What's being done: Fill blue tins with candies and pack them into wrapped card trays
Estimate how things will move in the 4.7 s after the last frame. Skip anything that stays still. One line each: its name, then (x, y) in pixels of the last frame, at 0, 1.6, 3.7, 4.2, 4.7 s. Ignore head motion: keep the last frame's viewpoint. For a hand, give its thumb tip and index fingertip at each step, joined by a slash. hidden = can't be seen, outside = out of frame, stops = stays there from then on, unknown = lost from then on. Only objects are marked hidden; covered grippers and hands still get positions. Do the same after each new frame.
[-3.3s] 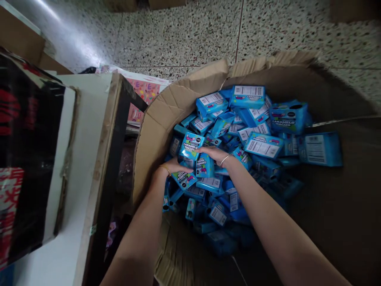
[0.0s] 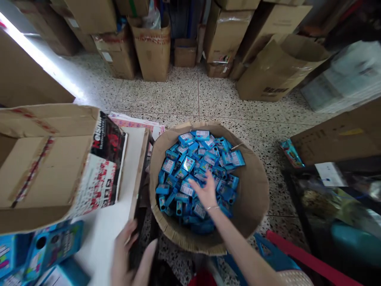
bunch of blue tins: hidden hidden (213, 203) (216, 205) (216, 211)
left hand: (166, 216)/(151, 200) (191, 176)/(189, 177) (221, 215)/(208, 200) (218, 213)/(208, 202) unknown
right hand: (189, 182)/(205, 170) (195, 170)/(198, 165) (207, 193)/(215, 192) (214, 199)/(217, 195) (219, 208)/(218, 202)

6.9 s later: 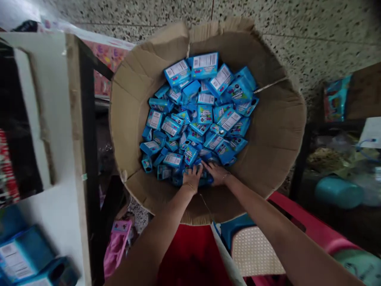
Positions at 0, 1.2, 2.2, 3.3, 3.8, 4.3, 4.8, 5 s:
bunch of blue tins: (204, 169) outside hidden hidden hidden hidden hidden hidden
blue candy tin: hidden (181, 248) hidden hidden outside hidden outside outside
right hand: (213, 185)/(202, 161) (179, 242)/(181, 221) unknown

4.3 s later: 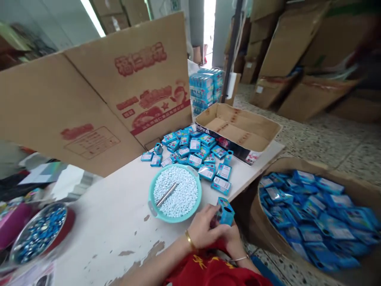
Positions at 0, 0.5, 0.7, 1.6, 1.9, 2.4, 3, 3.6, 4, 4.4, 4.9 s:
blue candy tin: (224, 212) (213, 188) (209, 180) (188, 181) (183, 195) (176, 193) (171, 187) (170, 183) (158, 192) (158, 192) (162, 195)
narrow metal scoop: (167, 195) (170, 194) (173, 191) (137, 208) (129, 198) (133, 206) (151, 206) (158, 200) (151, 197) (151, 193) (143, 207)
teal basin of white candies: (175, 193) (175, 193) (175, 193) (169, 201) (159, 205) (153, 201) stops
left hand: (228, 229)/(224, 208) (167, 201)/(168, 197) (168, 198)/(171, 198) (144, 207)/(144, 214) (132, 201)/(128, 210) (131, 211)/(129, 209) (151, 208)/(153, 205) (152, 205)/(153, 201) (143, 201)/(145, 196) (141, 197)/(143, 198) (136, 213)/(136, 212)
right hand: (213, 221)/(215, 209) (212, 185)/(212, 182) (209, 176)/(207, 175) (188, 177)/(188, 177) (185, 187)/(184, 189) (175, 187)/(175, 187) (170, 187)/(174, 181) (171, 187)/(172, 180) (164, 194)/(158, 188) (164, 195)/(157, 189) (167, 197)/(162, 190)

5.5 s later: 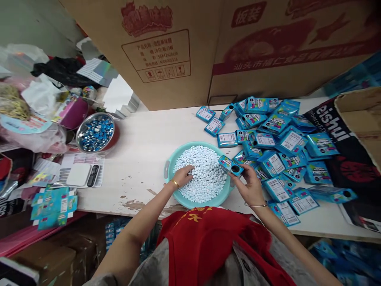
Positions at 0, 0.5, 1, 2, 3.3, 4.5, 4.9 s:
blue candy tin: (231, 166) (211, 171) (216, 169) (216, 169) (229, 167) (216, 173) (164, 115)
narrow metal scoop: (196, 171) (202, 172) (198, 164) (205, 172) (200, 173) (222, 169) (164, 110)
left hand: (192, 175)/(195, 170) (193, 178)/(195, 171) (186, 169)/(187, 167) (195, 177)/(196, 172) (193, 178)/(194, 172) (212, 174)/(212, 166) (161, 118)/(160, 113)
right hand: (231, 176)/(237, 166) (219, 178)/(215, 167) (222, 177)/(221, 166) (223, 178)/(220, 166) (233, 177)/(236, 165) (221, 176)/(222, 161) (254, 161)/(275, 149)

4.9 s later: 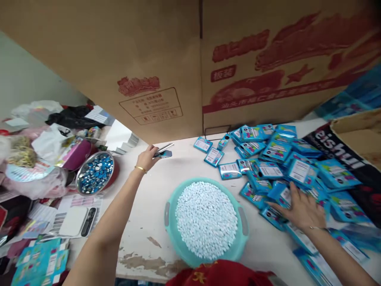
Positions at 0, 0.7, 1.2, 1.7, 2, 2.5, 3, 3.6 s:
blue candy tin: (164, 154) (154, 151) stops
blue candy tin: (281, 195) (257, 192) (268, 260) (253, 224) (237, 218) (225, 224) (242, 210) (233, 215)
narrow metal scoop: (164, 149) (172, 167) (198, 232) (209, 218) (210, 226) (221, 235) (200, 207) (210, 221)
left hand: (161, 158)/(160, 152) (166, 172)/(166, 169) (198, 239)/(198, 236) (204, 224)/(204, 215) (200, 236)/(202, 225) (207, 235)/(211, 237) (195, 213)/(198, 211) (199, 229)/(201, 222)
right hand: (269, 199)/(289, 182) (276, 187)/(264, 180) (273, 261)/(261, 252) (258, 242)/(261, 225) (245, 231)/(241, 216) (237, 233)/(229, 220) (248, 225)/(251, 211) (245, 228)/(238, 213)

